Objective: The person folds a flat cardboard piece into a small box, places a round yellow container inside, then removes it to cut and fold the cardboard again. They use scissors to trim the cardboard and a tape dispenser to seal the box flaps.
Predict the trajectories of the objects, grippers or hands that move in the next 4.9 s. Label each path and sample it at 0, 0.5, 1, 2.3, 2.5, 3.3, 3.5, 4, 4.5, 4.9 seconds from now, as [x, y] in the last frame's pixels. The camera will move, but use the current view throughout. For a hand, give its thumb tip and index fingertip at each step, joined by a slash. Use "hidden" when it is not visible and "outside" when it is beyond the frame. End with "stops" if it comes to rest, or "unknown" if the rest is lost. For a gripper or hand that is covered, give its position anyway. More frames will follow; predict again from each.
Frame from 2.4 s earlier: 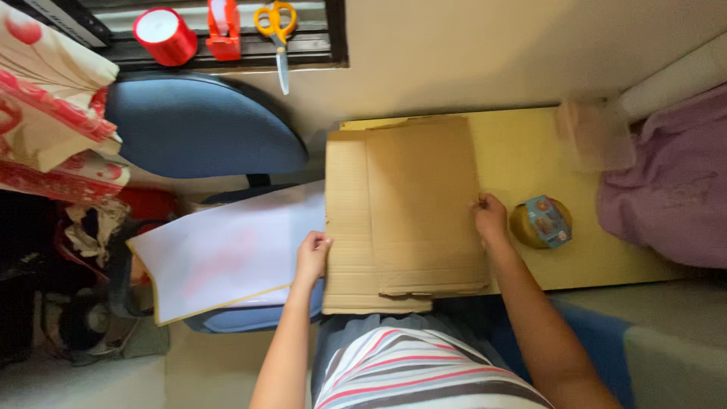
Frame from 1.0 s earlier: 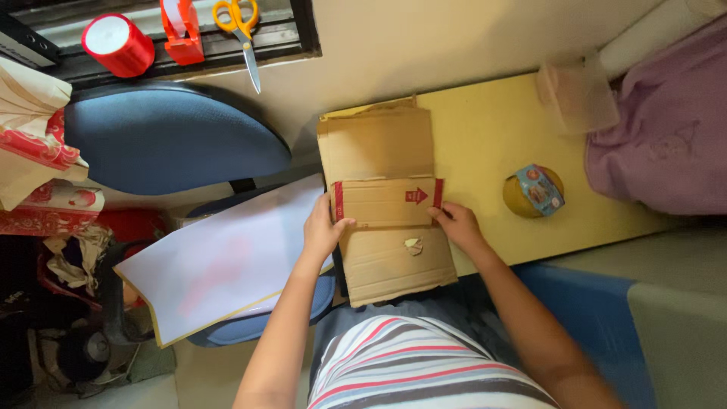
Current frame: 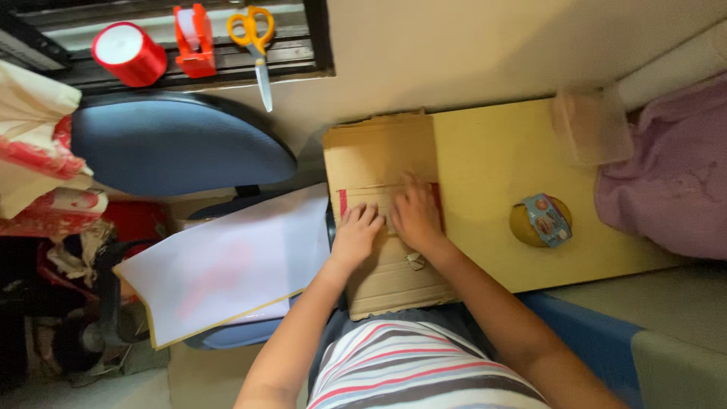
folded cardboard piece with red print: [390, 208] [387, 200] [388, 202] [375, 223] [377, 225] [380, 225] [380, 215] [374, 197] [369, 193] [369, 185]
left hand: [375, 229]/[382, 212] [388, 216]/[378, 183] [386, 211]/[375, 179] [356, 279]/[369, 264] [334, 302]/[343, 255] [340, 241]/[337, 225] [333, 227]/[330, 215] [336, 202]/[306, 182] [367, 202]/[346, 170] [367, 197]/[345, 164]
right hand: [394, 208]/[399, 189] [387, 201]/[393, 168] [384, 221]/[384, 194] [424, 256]/[412, 230] [434, 245]/[419, 235] [424, 216]/[435, 204] [418, 217]/[427, 200] [409, 188]/[431, 167] [377, 193]/[380, 162] [376, 187]/[375, 151]

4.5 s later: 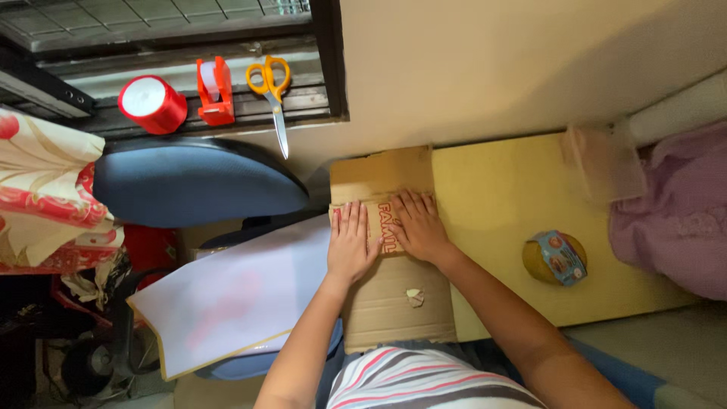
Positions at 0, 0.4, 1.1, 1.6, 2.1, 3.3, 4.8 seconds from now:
folded cardboard piece with red print: [384, 226] [385, 218] [397, 220] [410, 228] [398, 240] [392, 256] [317, 274]
left hand: [383, 236]/[361, 202] [382, 230]/[361, 197] [374, 249]/[384, 223] [374, 275]/[396, 242] [353, 286]/[362, 278] [340, 280]/[318, 251] [287, 326]/[292, 284]
right hand: [392, 225]/[396, 194] [391, 219]/[391, 183] [409, 254]/[421, 228] [406, 252]/[406, 236] [448, 216]/[465, 169] [432, 227]/[433, 218] [368, 278]/[379, 260]

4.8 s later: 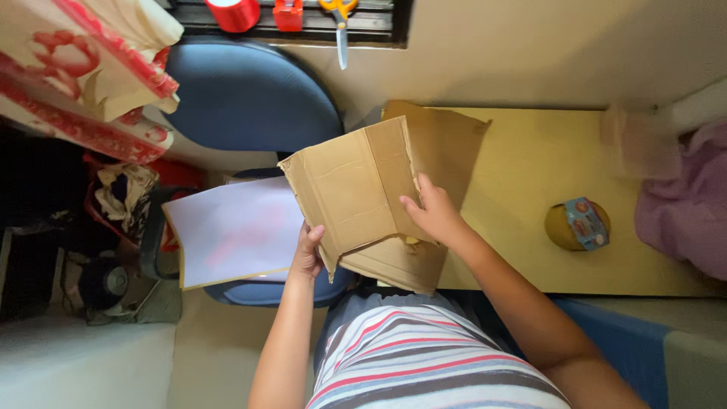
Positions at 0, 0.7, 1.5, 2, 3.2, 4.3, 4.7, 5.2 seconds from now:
folded cardboard piece with red print: [354, 191] [369, 182] [385, 192] [366, 184] [372, 203] [408, 198] [433, 179] [441, 199]
orange-handled scissors: [341, 17] [341, 17] [341, 17] [341, 17] [340, 35] [491, 216] stops
left hand: [321, 229]/[325, 205] [355, 256]/[315, 191] [368, 253]/[332, 187] [339, 218]/[344, 197] [334, 218]/[335, 205] [371, 155]/[388, 133] [405, 198]/[430, 173] [381, 158]/[398, 145]
right hand: [403, 199]/[415, 186] [415, 214]/[423, 213] [423, 210]/[427, 207] [438, 191]/[447, 175] [365, 80]/[363, 89] [432, 199]/[431, 186] [450, 183]/[454, 169] [471, 183]/[474, 174]

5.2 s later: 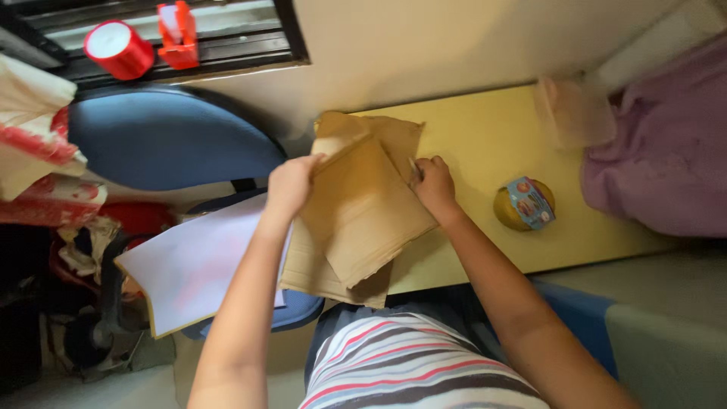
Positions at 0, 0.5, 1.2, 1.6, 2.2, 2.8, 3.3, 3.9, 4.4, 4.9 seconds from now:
folded cardboard piece with red print: [366, 207] [397, 213] [279, 250] stops
round yellow container base: [521, 209] [511, 203] [408, 204] [364, 231] [359, 207] [390, 200] [408, 206] [350, 231] [352, 229] [376, 223]
round yellow lid: [524, 204] [515, 196] [410, 192] [361, 222] [360, 203] [387, 196] [408, 203] [346, 230] [341, 231] [300, 225]
blue printed packaging sleeve: [529, 202] [515, 191] [408, 214] [362, 242] [338, 211] [332, 212] [327, 205] stops
left hand: [309, 173]/[323, 157] [355, 167]/[364, 136] [384, 208]/[376, 191] [352, 235]/[355, 222] [341, 217]/[336, 199] [330, 214]/[332, 213] [348, 189]/[331, 162] [352, 259]/[313, 201] [363, 257]/[317, 205] [331, 243]/[275, 207]
right hand: [414, 175]/[416, 165] [486, 201]/[553, 184] [399, 230]/[435, 177] [370, 209]/[368, 207] [376, 198]/[373, 197] [408, 196]/[397, 187] [424, 220]/[411, 198] [385, 204]/[346, 208] [381, 212]/[345, 206] [403, 206]/[371, 198]

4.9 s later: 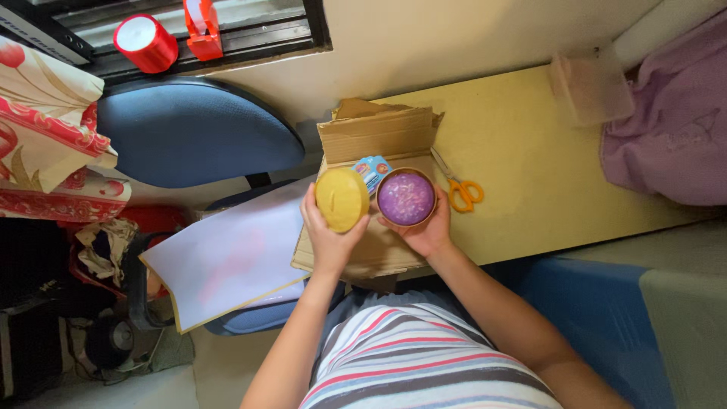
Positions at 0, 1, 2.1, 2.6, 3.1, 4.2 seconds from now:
round yellow container base: [407, 202] [421, 190] [383, 194] [388, 194] [423, 175] [392, 201]
round yellow lid: [341, 199] [393, 229] [384, 238] stops
purple light-up squishy ball: [406, 198] [423, 184] [361, 192] [338, 194] [342, 201] [423, 180]
left hand: [369, 218]/[314, 183] [404, 259]/[371, 215] [372, 201]/[360, 168] [306, 191]/[340, 171] [306, 192]/[347, 172] [290, 190]/[319, 171]
right hand: [436, 184]/[403, 177] [453, 168]/[425, 162] [391, 187]/[387, 176] [412, 182]/[387, 174] [451, 172]/[436, 169] [429, 142]/[411, 149]

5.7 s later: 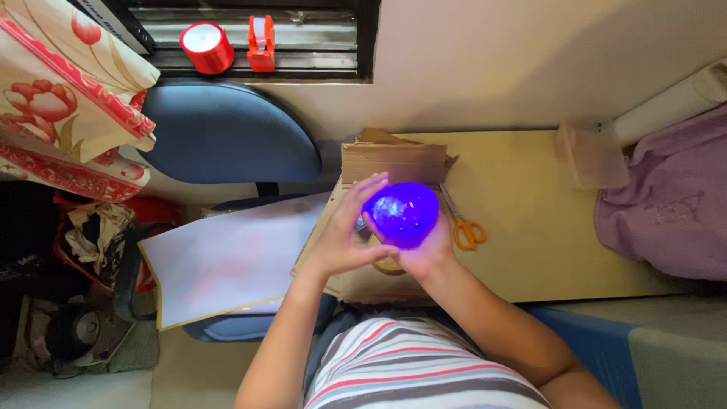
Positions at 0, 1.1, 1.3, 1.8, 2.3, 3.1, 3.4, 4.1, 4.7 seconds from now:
purple light-up squishy ball: [403, 215] [403, 227] [395, 223] [377, 238] [386, 238] [413, 226] [411, 223] [373, 229] [377, 227]
left hand: [395, 251]/[383, 182] [349, 225]/[352, 192] [329, 206]/[348, 188] [360, 226]/[382, 204] [393, 233]/[385, 213] [348, 226]/[347, 195] [350, 229]/[352, 199] [339, 209]/[367, 203] [315, 196]/[372, 185]
right hand: [425, 195]/[396, 188] [409, 198]/[397, 196] [404, 194]/[390, 199] [397, 206]/[371, 210] [395, 200]/[375, 204] [413, 187]/[405, 196] [417, 192]/[402, 198] [404, 199]/[371, 199] [405, 212]/[375, 204]

